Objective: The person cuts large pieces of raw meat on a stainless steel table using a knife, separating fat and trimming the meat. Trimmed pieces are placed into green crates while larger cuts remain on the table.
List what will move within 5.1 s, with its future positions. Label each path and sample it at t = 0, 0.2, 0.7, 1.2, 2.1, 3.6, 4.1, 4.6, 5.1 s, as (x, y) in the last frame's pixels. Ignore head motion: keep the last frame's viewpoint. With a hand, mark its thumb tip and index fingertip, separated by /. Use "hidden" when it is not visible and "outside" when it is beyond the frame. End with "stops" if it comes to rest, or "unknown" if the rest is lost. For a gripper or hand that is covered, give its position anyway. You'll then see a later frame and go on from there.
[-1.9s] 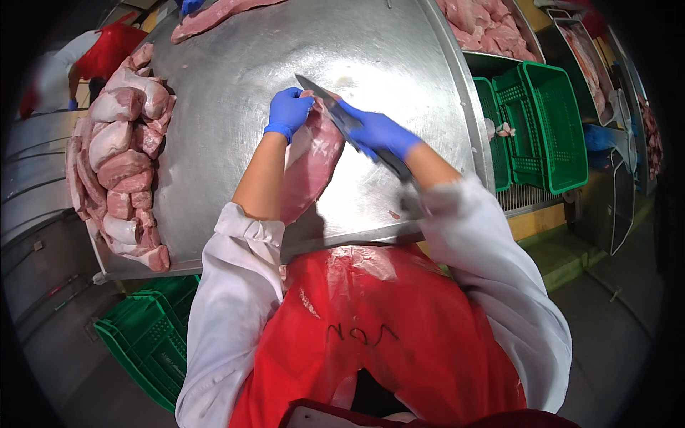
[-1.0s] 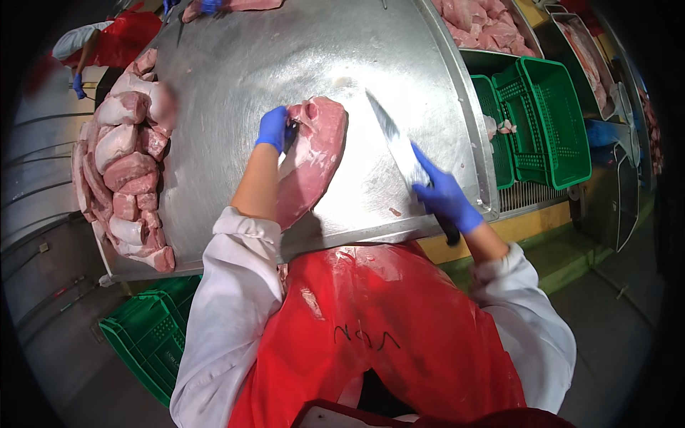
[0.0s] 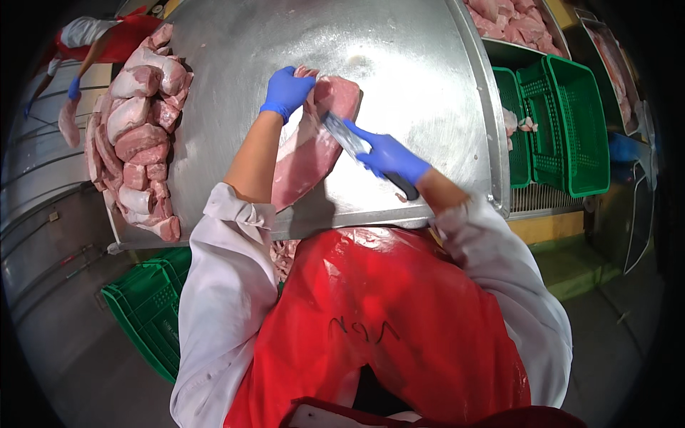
large black-handled knife: (359, 148) (347, 151) (344, 171) (310, 146) (294, 210) (318, 195) (501, 168) (504, 176) (444, 141)
thin fatty meat strip: (308, 91) (301, 91) (293, 94) (297, 83) (215, 136) outside (383, 122) (397, 107) (374, 129)
left hand: (310, 80)/(303, 80) (305, 75)/(300, 77) (287, 73)/(287, 75) (284, 68)/(286, 70) (140, 125)/(150, 116) unknown
right hand: (360, 158)/(345, 123) (346, 153)/(337, 123) (344, 177)/(333, 144) (310, 157)/(307, 123) (299, 219)/(290, 185) (330, 210)/(321, 181) (494, 180)/(506, 158) (499, 197)/(511, 173) (457, 163)/(452, 140)

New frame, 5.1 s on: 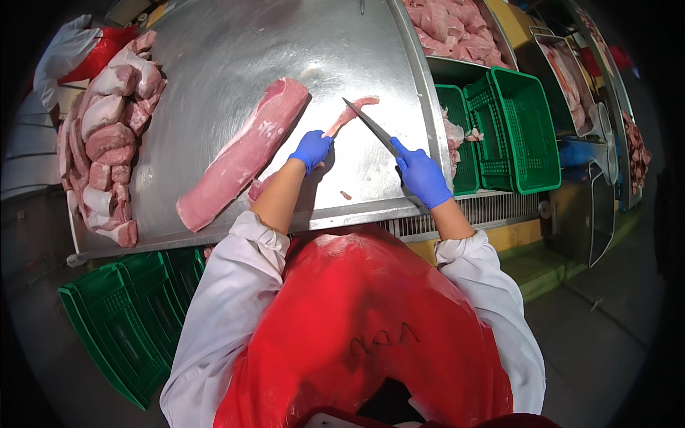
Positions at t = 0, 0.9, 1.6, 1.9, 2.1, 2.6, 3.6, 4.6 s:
large black-handled knife: (387, 142) (390, 113) (370, 160) (341, 192) (306, 172) (367, 104) (524, 73) (282, 123)
thin fatty meat strip: (324, 137) (309, 152) (299, 141) (316, 139) (324, 133) (324, 133) (472, 135) hidden
small meat trimming: hidden hidden hidden hidden (311, 175) (198, 272) hidden hidden
left hand: (330, 139)/(332, 142) (300, 172)/(301, 178) (284, 196)/(275, 192) (304, 201)/(302, 200) (308, 180)/(309, 179) (203, 272)/(203, 275) (408, 143)/(414, 132) (194, 216)/(188, 212)
right hand: (400, 162)/(395, 141) (401, 131)/(395, 109) (383, 176)/(379, 157) (356, 198)/(334, 177) (325, 181)/(306, 165) (372, 120)/(368, 100) (509, 80)/(508, 72) (285, 141)/(289, 137)

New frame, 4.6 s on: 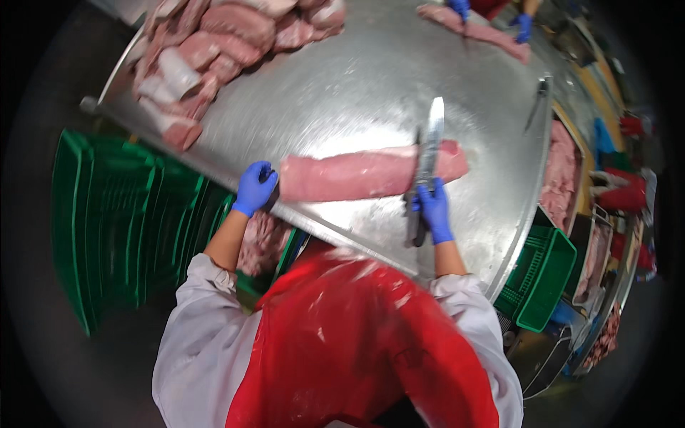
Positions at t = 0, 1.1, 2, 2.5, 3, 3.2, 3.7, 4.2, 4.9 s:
large black-handled knife: (426, 169) (471, 228) (456, 193) (441, 209) (432, 177) (425, 211) (415, 183) (381, 177) (415, 188)
long lean pork loin: (369, 174) (396, 187) (377, 182) stops
wide pink meat strip: hidden hidden (454, 156) (456, 142) (456, 145) (441, 138) (436, 133) (414, 126) (202, 223)
left hand: (275, 178)/(268, 168) (452, 149)/(442, 143) (453, 154)/(448, 153) (462, 139)/(456, 136) (469, 138)/(461, 134) (469, 120)/(458, 116) (466, 106)/(458, 102) (445, 81)/(435, 84) (130, 237)/(127, 222)
right hand: (419, 186)/(422, 184) (458, 232)/(463, 230) (456, 205)/(461, 177) (440, 210)/(447, 183) (432, 186)/(441, 160) (427, 219)/(433, 190) (415, 202)/(419, 172) (387, 196)/(386, 164) (413, 201)/(417, 169)

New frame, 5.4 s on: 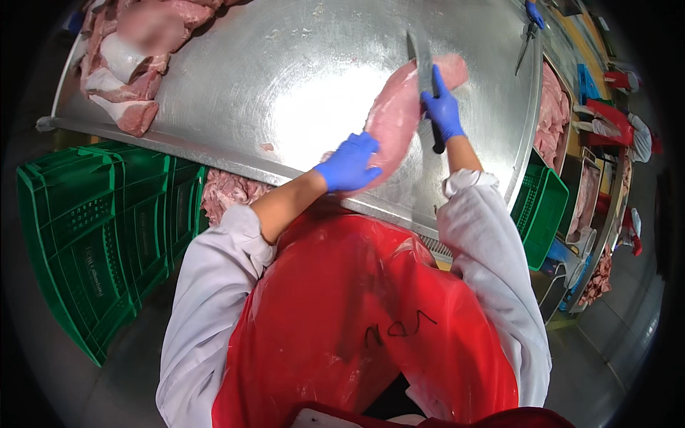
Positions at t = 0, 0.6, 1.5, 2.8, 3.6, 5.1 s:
large black-handled knife: (426, 91) (419, 142) (458, 211) (414, 205) (442, 180) (484, 144)
long lean pork loin: (395, 120) (428, 128) stops
short meat sliver: hidden hidden hidden (395, 159) (297, 160) hidden
left hand: (375, 169)/(372, 146) (343, 127)/(342, 126) (413, 144)/(409, 140) (390, 148)/(387, 150) (291, 153)/(284, 155) (295, 125)/(288, 111)
right hand: (424, 94)/(436, 68) (423, 155)/(427, 121) (446, 226)/(476, 203) (412, 240)/(422, 205) (436, 168)/(460, 140) (504, 163)/(485, 132)

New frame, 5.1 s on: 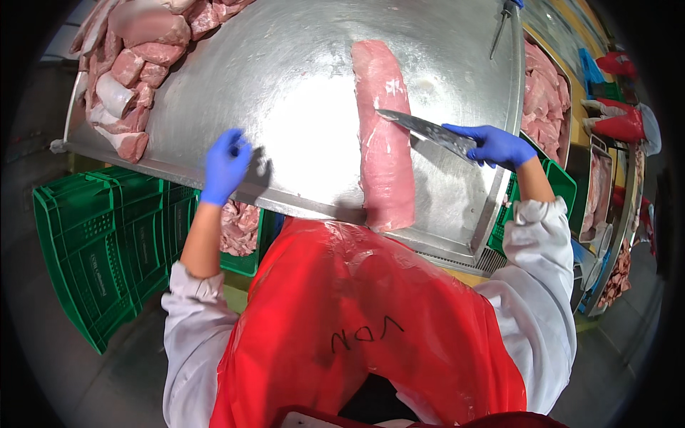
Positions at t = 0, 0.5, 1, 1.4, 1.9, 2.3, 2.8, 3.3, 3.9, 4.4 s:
large black-handled knife: (447, 138) (438, 112) (425, 123) (433, 150) (433, 165) (381, 166) (412, 133) (374, 210) (472, 253) (475, 263)
long lean pork loin: (385, 137) (385, 137) (385, 137) (385, 137) (385, 137) (384, 138) (381, 137) (428, 135) (428, 135) (479, 149)
cut half of pork loin: hidden hidden hidden hidden hidden hidden hidden (321, 114) (555, 41) hidden
left hand: (249, 147)/(243, 134) (365, 96)/(361, 96) (363, 91)/(358, 89) (275, 115)/(269, 118) (192, 200)/(192, 192) (366, 103)/(401, 100) (347, 145)/(350, 128) (333, 112)/(325, 94) (474, 108)/(469, 65) (496, 131)/(488, 119)
right hand: (474, 156)/(447, 124) (439, 127)/(440, 93) (437, 134)/(411, 108) (457, 172)/(437, 140) (421, 181)/(428, 162) (367, 172)/(379, 169) (409, 149)/(424, 128) (378, 229)/(389, 194) (459, 274)/(484, 258) (459, 281)/(482, 267)

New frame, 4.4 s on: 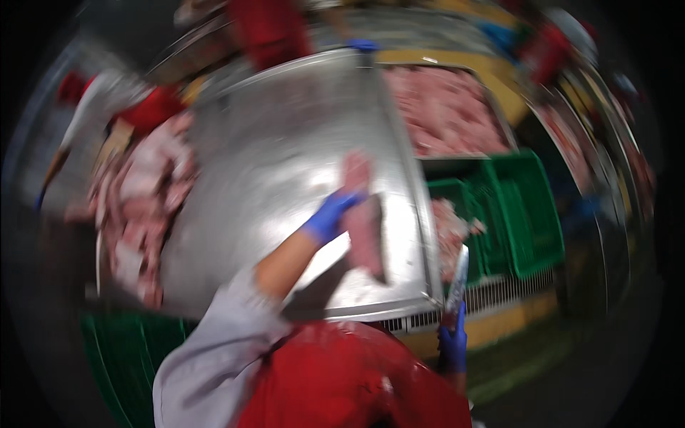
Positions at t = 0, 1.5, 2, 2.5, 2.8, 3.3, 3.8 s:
large black-handled knife: (453, 305) (357, 302) (386, 270) (389, 250) (340, 219) (304, 180) (299, 246)
fat-covered pork loin: hidden (128, 261) (170, 241) (295, 245) (285, 237) (280, 231) (280, 231)
left hand: (362, 191)/(368, 182) (131, 261)/(129, 259) (166, 253)/(183, 237) (313, 205)/(293, 179) (290, 181)/(270, 165) (289, 185)/(269, 167) (274, 170)/(253, 163)
right hand: (444, 330)/(463, 305) (353, 323)/(366, 291) (390, 294)/(395, 261) (388, 270)/(398, 240) (338, 224)/(346, 200) (304, 184)/(306, 164) (304, 268)/(309, 238)

